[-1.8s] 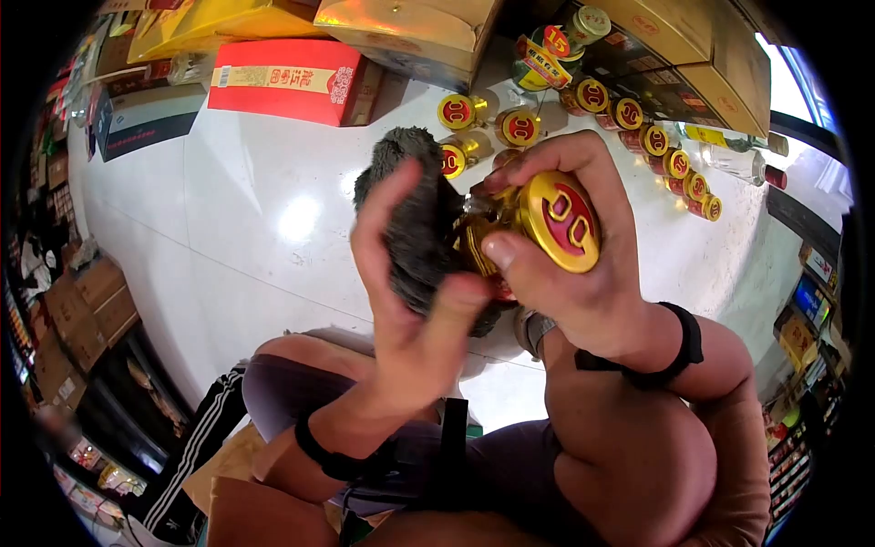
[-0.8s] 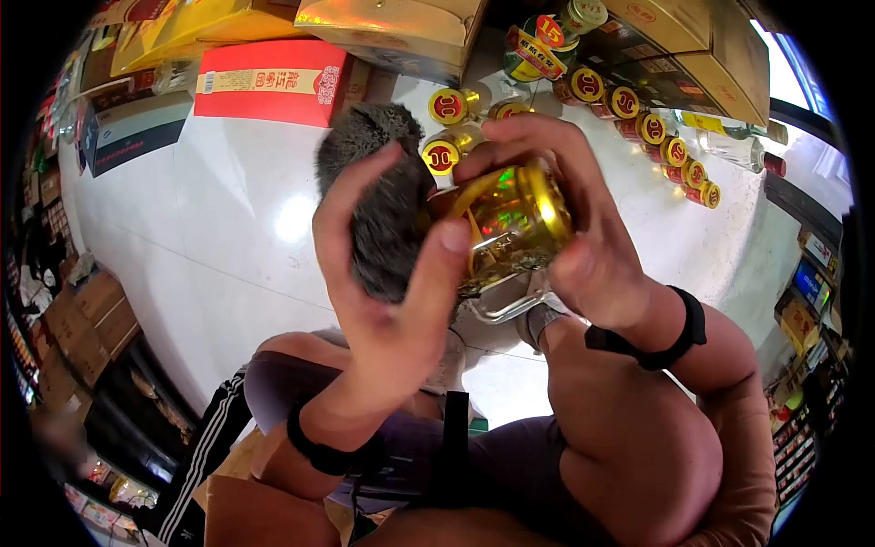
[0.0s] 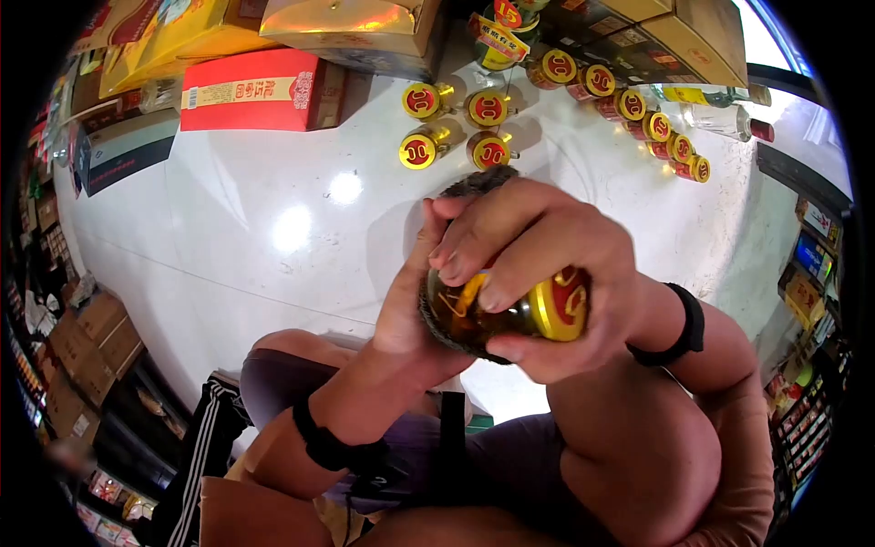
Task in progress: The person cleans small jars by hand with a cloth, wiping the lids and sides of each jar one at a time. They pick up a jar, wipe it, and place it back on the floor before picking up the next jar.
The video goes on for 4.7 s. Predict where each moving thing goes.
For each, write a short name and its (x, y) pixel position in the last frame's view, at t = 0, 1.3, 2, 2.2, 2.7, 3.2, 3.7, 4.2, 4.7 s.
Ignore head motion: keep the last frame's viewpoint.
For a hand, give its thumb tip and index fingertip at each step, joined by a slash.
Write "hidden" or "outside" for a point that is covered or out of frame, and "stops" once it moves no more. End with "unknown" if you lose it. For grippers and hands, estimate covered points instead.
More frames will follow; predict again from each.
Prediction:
dark gray cleaning cloth: (465, 198) (433, 290) (443, 290) (434, 287) (459, 229) (434, 180) (429, 213) (367, 202) (387, 194)
small glass jar with gold and red lid: (509, 301) (543, 121) stops
small glass jar with gold and red lid: (552, 68) (552, 68) (552, 70) (551, 69) (596, 120) (542, 224) (502, 260) (481, 220) (505, 217)
left hand: (394, 205)/(481, 197) (436, 262)/(431, 234) (449, 263)/(442, 231) (438, 261)/(432, 230) (445, 202)/(446, 163) (528, 295)/(447, 147) (370, 234)/(437, 149) (476, 272)/(363, 151) (518, 319)/(376, 140)
right hand: (502, 336)/(491, 297) (543, 139)/(534, 101) (571, 77)/(543, 49) (564, 82)/(540, 48) (616, 168)/(613, 74) (531, 276)/(522, 165) (516, 266)/(499, 275) (488, 314)/(494, 134) (502, 288)/(528, 148)

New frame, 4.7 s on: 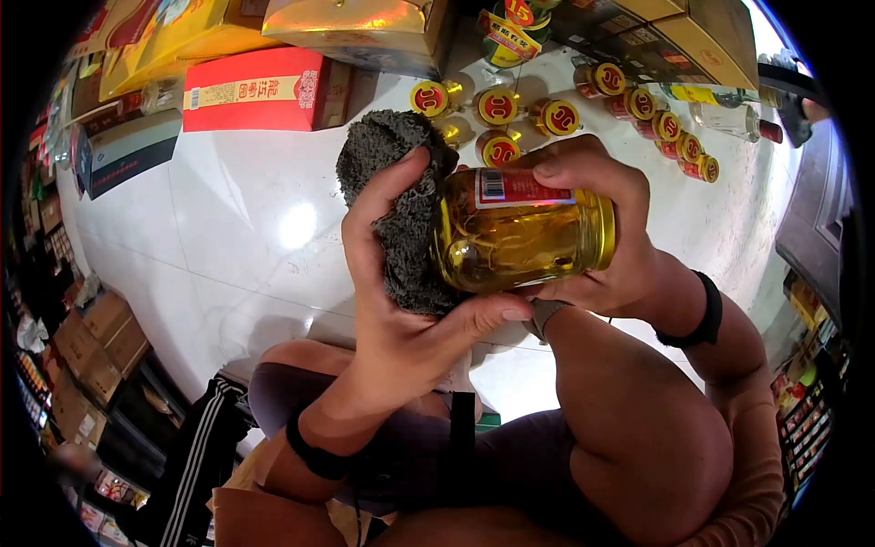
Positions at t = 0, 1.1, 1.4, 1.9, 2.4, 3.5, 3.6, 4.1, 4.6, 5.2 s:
dark gray cleaning cloth: (401, 205) (431, 208) (431, 180) (430, 187) (442, 200) (470, 224) (466, 232) (473, 306) (434, 232) (383, 220)
small glass jar with gold and red lid: (522, 228) (499, 266) (477, 285) (472, 242) (459, 298) (461, 372) (466, 378) (486, 206) (528, 279) (515, 266)
left hand: (534, 332)/(388, 146) (412, 266)/(450, 178) (366, 227)/(426, 149) (371, 209)/(457, 178) (369, 198)/(448, 177) (404, 208)/(498, 201) (409, 226)/(485, 218) (402, 242)/(441, 177) (487, 267)/(458, 180) (459, 312)/(406, 197)
right hand: (516, 297)/(548, 158) (478, 309)/(484, 182) (455, 347)/(453, 237) (450, 299)/(459, 168) (461, 346)/(455, 219) (460, 387)/(420, 325) (466, 396)/(417, 339) (462, 261)/(457, 140) (503, 318)/(487, 207) (503, 309)/(491, 222)

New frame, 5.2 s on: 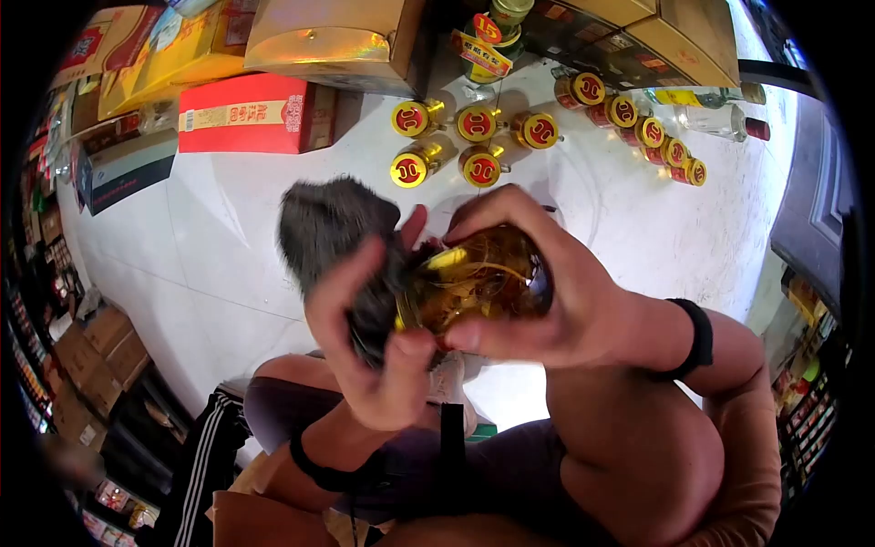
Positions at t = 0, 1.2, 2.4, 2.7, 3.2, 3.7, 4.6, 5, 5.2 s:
dark gray cleaning cloth: (344, 246) (427, 245) (449, 290) (565, 331) (735, 342) (667, 327) (325, 266) (306, 219) (240, 260)
small glass jar with gold and red lid: (476, 283) (544, 200) (528, 178) (528, 178) (528, 178) (528, 178) (528, 178) (528, 178) hidden
small glass jar with gold and red lid: (580, 89) (580, 89) (580, 89) (580, 89) (580, 89) (580, 89) (566, 98) (732, 102) (584, 213)
left hand: (414, 327)/(367, 224) (462, 299)/(464, 242) (479, 335)/(471, 257) (577, 372)/(551, 230) (724, 363)/(740, 293) (682, 354)/(660, 220) (340, 292)/(308, 227) (310, 256)/(296, 140) (212, 328)/(222, 60)
right hand: (459, 324)/(452, 242) (563, 212)/(568, 204) (586, 179)/(604, 185) (676, 230)/(699, 237) (792, 446)/(798, 449) (688, 205)/(692, 171) (587, 106)/(557, 89) (717, 156)/(716, 39) (521, 336)/outside

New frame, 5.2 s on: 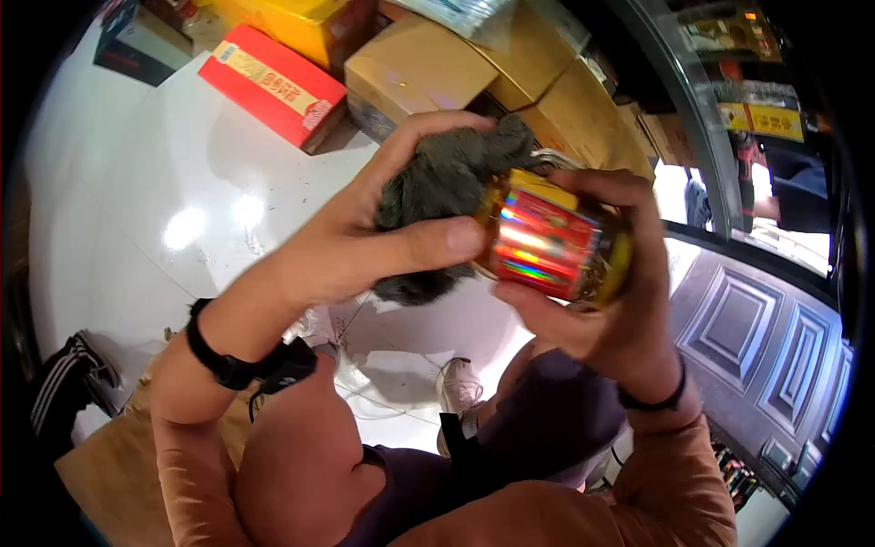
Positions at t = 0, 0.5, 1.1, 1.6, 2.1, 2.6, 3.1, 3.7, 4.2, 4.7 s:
dark gray cleaning cloth: (437, 198) (322, 300) (390, 229) (300, 164) (228, 214) (284, 205) (298, 173) (329, 173) (324, 159) (266, 216)
small glass jar with gold and red lid: (554, 242) (376, 278) (442, 192) (386, 166) (271, 242) (352, 233) (371, 226) (382, 244) (436, 241) (388, 230)
left hand: (461, 215)/(464, 109) (309, 166)/(379, 177) (359, 125)/(411, 133) (273, 175)/(292, 112) (178, 187)/(246, 151) (315, 237)/(305, 157) (293, 191)/(319, 127) (303, 176)/(342, 127) (277, 191)/(328, 94) (316, 254)/(268, 150)
right hand: (514, 285)/(572, 171) (356, 330)/(357, 203) (407, 236)/(465, 126) (346, 236)/(366, 113) (264, 275)/(271, 171) (339, 273)/(334, 190) (356, 243)/(387, 152) (359, 273)/(395, 189) (400, 282)/(472, 162) (359, 295)/(365, 242)

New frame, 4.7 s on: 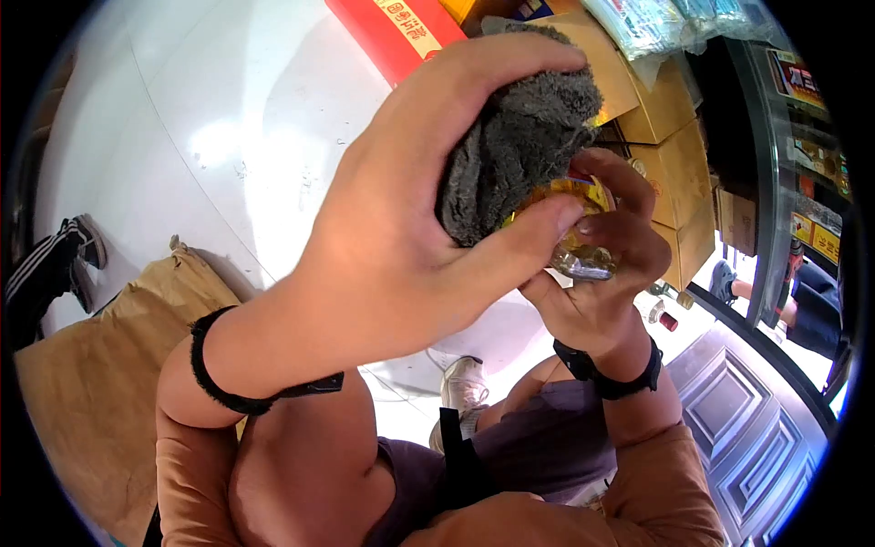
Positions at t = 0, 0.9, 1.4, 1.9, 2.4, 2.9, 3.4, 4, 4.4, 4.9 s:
dark gray cleaning cloth: (515, 139) (510, 172) (633, 126) (576, 91) (572, 163) (522, 99) (516, 117) (546, 95) (507, 173) (480, 165)
small glass jar with gold and red lid: (571, 219) (580, 179) (582, 221) (582, 261) (644, 217) (604, 154) (565, 203) (556, 203) (549, 204) (534, 160)
left hand: (562, 220)/(578, 69) (546, 110)/(539, 101) (605, 307)/(693, 114) (574, 178)/(608, 87) (593, 188)/(582, 103) (618, 133)/(553, 7) (562, 136)/(549, 71) (551, 113)/(552, 64) (509, 84)/(564, 125) (500, 86)/(505, 77)
right hand: (494, 276)/(562, 224) (609, 191)/(615, 110) (638, 223)/(563, 144) (699, 204)/(591, 133) (758, 270)/(685, 114) (651, 177)/(629, 93) (577, 163)/(600, 113) (569, 167)/(579, 131) (530, 219)/(563, 156) (519, 201)/(577, 111)

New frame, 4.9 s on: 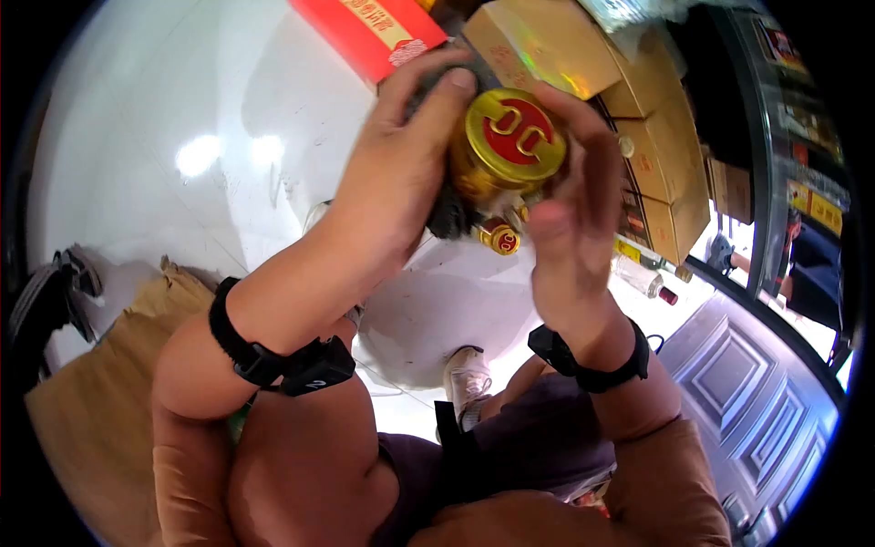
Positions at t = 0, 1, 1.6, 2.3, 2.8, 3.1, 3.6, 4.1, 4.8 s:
dark gray cleaning cloth: (451, 157) (541, 169) (525, 195) (513, 208) (562, 173) (548, 38) (340, 52) (353, 1) (386, 83)
small glass jar with gold and red lid: (506, 148) (597, 267) (549, 237) (553, 237) (553, 237) hidden hidden hidden hidden
small glass jar with gold and red lid: hidden (582, 230) (582, 230) (579, 227) (667, 246) (616, 187) (539, 115) (600, 55) (507, 43)
left hand: (463, 71)/(471, 60) (576, 173)/(562, 124) (546, 206)/(530, 154) (525, 231)/(527, 174) (589, 203)/(585, 130) outside (525, 265)/outside outside outside
right hand: (492, 195)/(550, 89) (591, 284)/(602, 246) (540, 245)/(554, 222) (581, 245)/(575, 219) (656, 276)/(679, 212) (552, 267)/(658, 113) (497, 234)/(581, 10) (597, 47)/outside (401, 143)/outside

